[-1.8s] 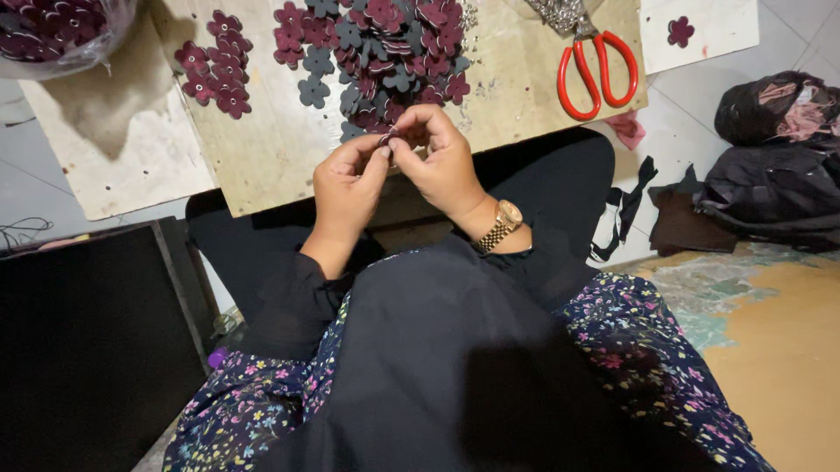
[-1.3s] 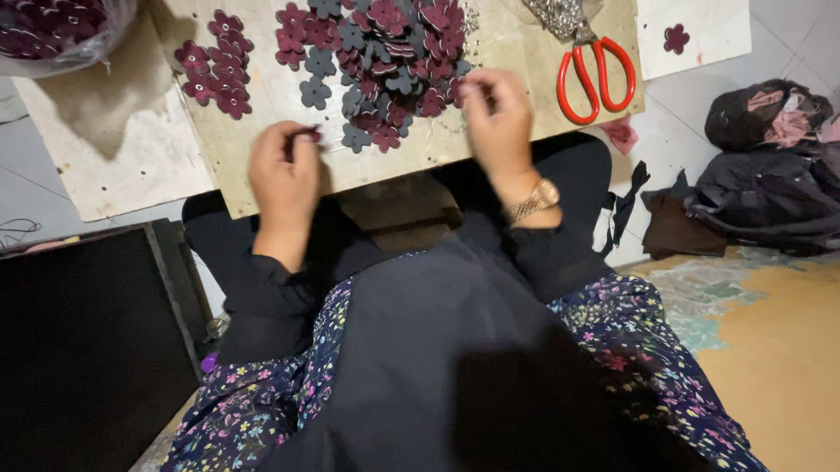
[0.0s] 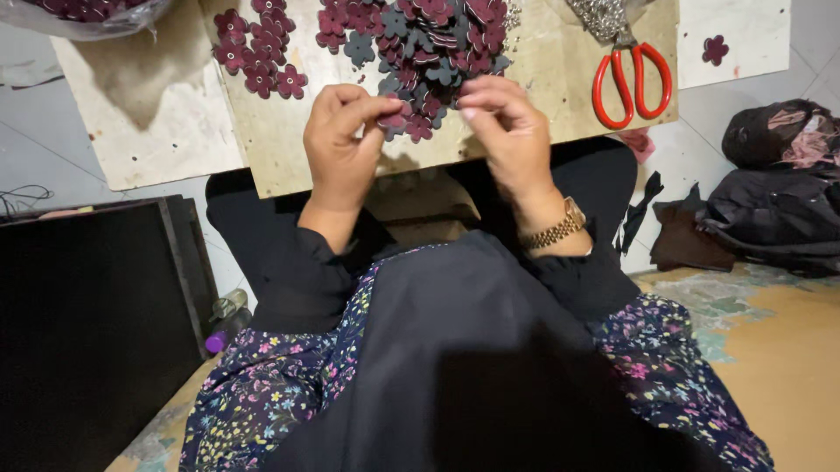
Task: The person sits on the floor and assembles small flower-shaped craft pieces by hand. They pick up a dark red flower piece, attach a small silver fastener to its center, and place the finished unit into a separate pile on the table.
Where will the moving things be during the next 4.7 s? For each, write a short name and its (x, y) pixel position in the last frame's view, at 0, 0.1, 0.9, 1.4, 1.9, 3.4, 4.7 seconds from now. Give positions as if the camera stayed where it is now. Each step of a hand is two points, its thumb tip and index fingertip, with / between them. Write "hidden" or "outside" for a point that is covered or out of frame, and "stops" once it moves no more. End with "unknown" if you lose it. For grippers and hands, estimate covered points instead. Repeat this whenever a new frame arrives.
dark red flower piece: (392, 115) (406, 124) (408, 126) (423, 131) (411, 148) hidden hidden
left hand: (381, 120)/(390, 102) (392, 130)/(401, 112) (405, 134)/(417, 126) (414, 147)/(419, 131) (403, 157)/(407, 142) (337, 42)/(309, 12) (394, 119)/(401, 112)
right hand: (472, 115)/(471, 106) (444, 131)/(442, 121) (429, 141)/(422, 125) (431, 145)/(437, 136) (422, 151)/(419, 135) (541, 35)/(544, 36) (413, 123)/(414, 113)

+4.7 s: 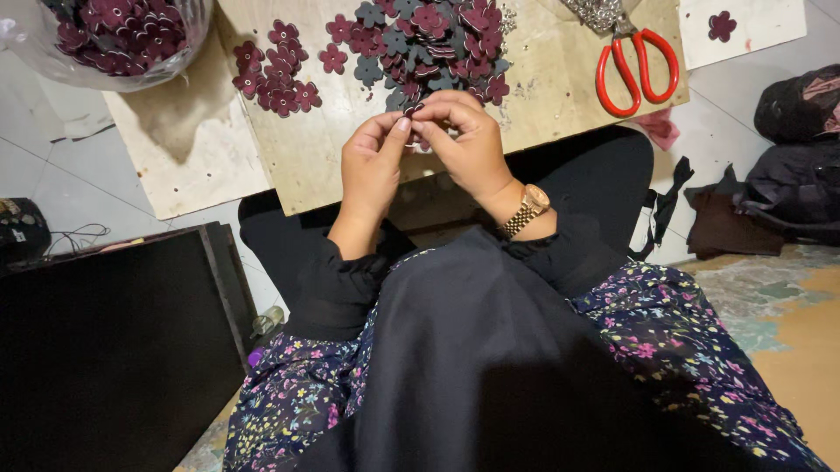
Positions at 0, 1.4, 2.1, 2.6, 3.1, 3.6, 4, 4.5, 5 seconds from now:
dark red flower piece: (411, 113) hidden (299, 108) (299, 108) (299, 108) (299, 108) (299, 108) hidden hidden
dark red flower piece: (333, 59) (337, 59) (410, 115) (417, 127) (420, 119) (423, 135) (330, 135) (312, 102) hidden
left hand: (403, 124)/(409, 117) (342, 68)/(326, 56) (398, 122)/(405, 117) (406, 129)/(414, 123) (413, 132)/(423, 126) (415, 146)/(420, 136) (326, 137)/(324, 133) (329, 97)/(297, 66) (309, 73)/(304, 57)
right hand: (421, 125)/(420, 116) (520, 54)/(525, 51) (429, 115)/(434, 110) (437, 121)/(433, 110) (433, 133)/(429, 123) (428, 134)/(435, 115) (495, 77)/(492, 71) (513, 53)/(516, 49) (524, 42)/(531, 45)

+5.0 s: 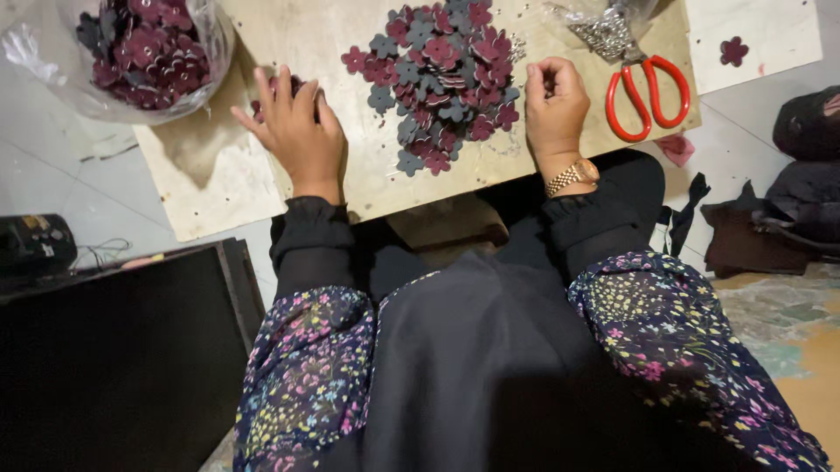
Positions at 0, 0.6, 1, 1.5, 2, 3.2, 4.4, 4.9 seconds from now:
dark red flower piece: hidden hidden (386, 58) (382, 59) (388, 60) (384, 146) (434, 154) (437, 154)
left hand: (321, 101)/(317, 86) (384, 75)/(382, 37) (387, 68)/(383, 55) (374, 60)/(374, 48) (383, 67)/(383, 49) (395, 144)/(391, 131) (429, 158)/(435, 156) (429, 160)/(437, 155)
right hand: (532, 68)/(539, 71) (525, 71)/(530, 68) (528, 69)/(533, 61) (526, 69)/(534, 64) (527, 70)/(534, 66) (519, 105)/(526, 100) (449, 165)/(451, 154) (450, 163)/(451, 155)

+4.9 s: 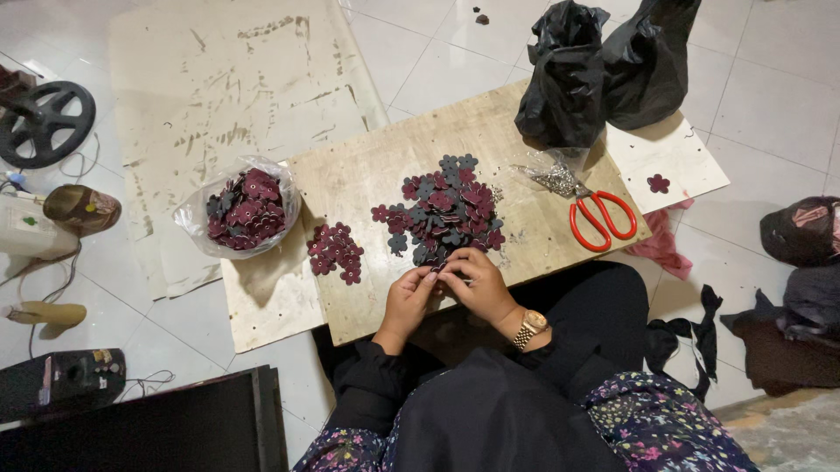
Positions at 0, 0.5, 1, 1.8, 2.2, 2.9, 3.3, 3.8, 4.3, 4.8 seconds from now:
dark red flower piece: (437, 270) (439, 271) (439, 272) (442, 275) (402, 270) hidden hidden hidden hidden hidden
dark red flower piece: (379, 212) (379, 212) (379, 212) (379, 212) (379, 212) (379, 212) (383, 215) (387, 219) (401, 225) (415, 240)
left hand: (433, 276)/(440, 272) (434, 277)/(440, 275) (434, 279)/(441, 276) (440, 286)/(442, 281) (398, 273)/(401, 268) (395, 231)/(392, 217) (386, 218)/(374, 202) (385, 225)/(381, 212) (399, 232)/(399, 223) (419, 241)/(413, 239)
right hand: (446, 275)/(447, 269) (447, 279)/(447, 270) (447, 281)/(448, 274) (452, 280)/(453, 272) (516, 217)/(511, 207) (507, 194)/(508, 191) (502, 196)/(506, 190) (509, 202)/(513, 201) (531, 202)/(534, 198) (500, 217)/(504, 211)

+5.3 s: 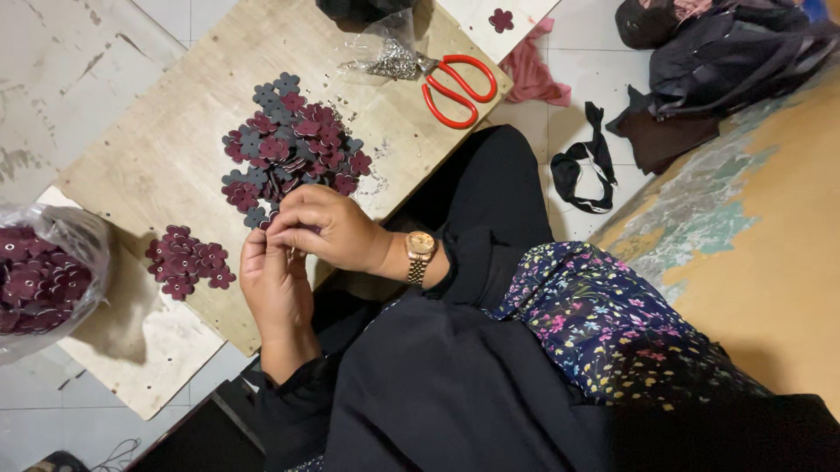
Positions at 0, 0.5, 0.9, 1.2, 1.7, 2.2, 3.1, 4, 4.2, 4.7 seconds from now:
dark red flower piece: (269, 232) (269, 227) (289, 211) (290, 219) (260, 250) (215, 265) hidden hidden hidden hidden
dark red flower piece: (256, 218) (256, 218) (256, 218) (256, 218) (256, 218) (256, 218) (258, 216) (244, 200) stops
left hand: (272, 236)/(271, 228) (264, 239)/(275, 233) (291, 226)/(297, 215) (293, 233)/(296, 221) (260, 257)/(257, 251) (229, 266)/(213, 263) (238, 218)/(238, 214) (239, 214)/(226, 204) (235, 213)/(231, 206) (240, 212)/(237, 206)
right hand: (279, 239)/(274, 230) (283, 237)/(278, 227) (304, 218)/(301, 210) (306, 225)/(305, 207) (336, 169)/(330, 163) (365, 104)/(363, 94) (364, 99)/(367, 94) (370, 88)/(369, 84) (370, 84)/(367, 80) (333, 133)/(329, 128)

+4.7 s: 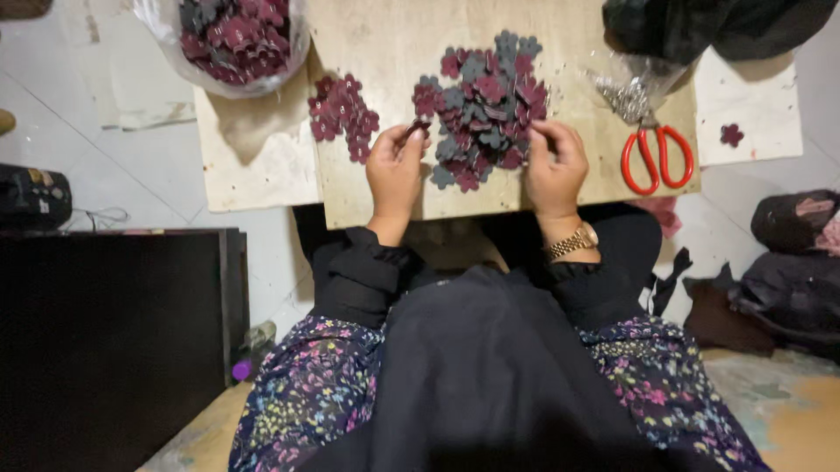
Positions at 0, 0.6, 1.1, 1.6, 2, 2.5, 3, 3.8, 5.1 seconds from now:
dark red flower piece: (420, 127) (463, 149) (491, 158) (465, 170) (352, 152) hidden hidden hidden hidden
dark red flower piece: (442, 176) (442, 176) (442, 176) (442, 176) (442, 176) (442, 176) (449, 174) (457, 146) (461, 169)
left hand: (418, 132)/(417, 125) (454, 159)/(463, 153) (479, 176)/(478, 157) (457, 179)/(458, 170) (361, 155)/(347, 133) (443, 157)/(440, 135) (445, 165)/(446, 148) (448, 162)/(450, 147) (459, 177)/(461, 173)
right hand: (535, 132)/(536, 127) (474, 163)/(473, 154) (488, 164)/(495, 146) (476, 173)/(475, 164) (554, 124)/(557, 114) (548, 126)/(550, 121) (554, 124)/(558, 123) (468, 156)/(466, 152) (473, 173)/(474, 165)

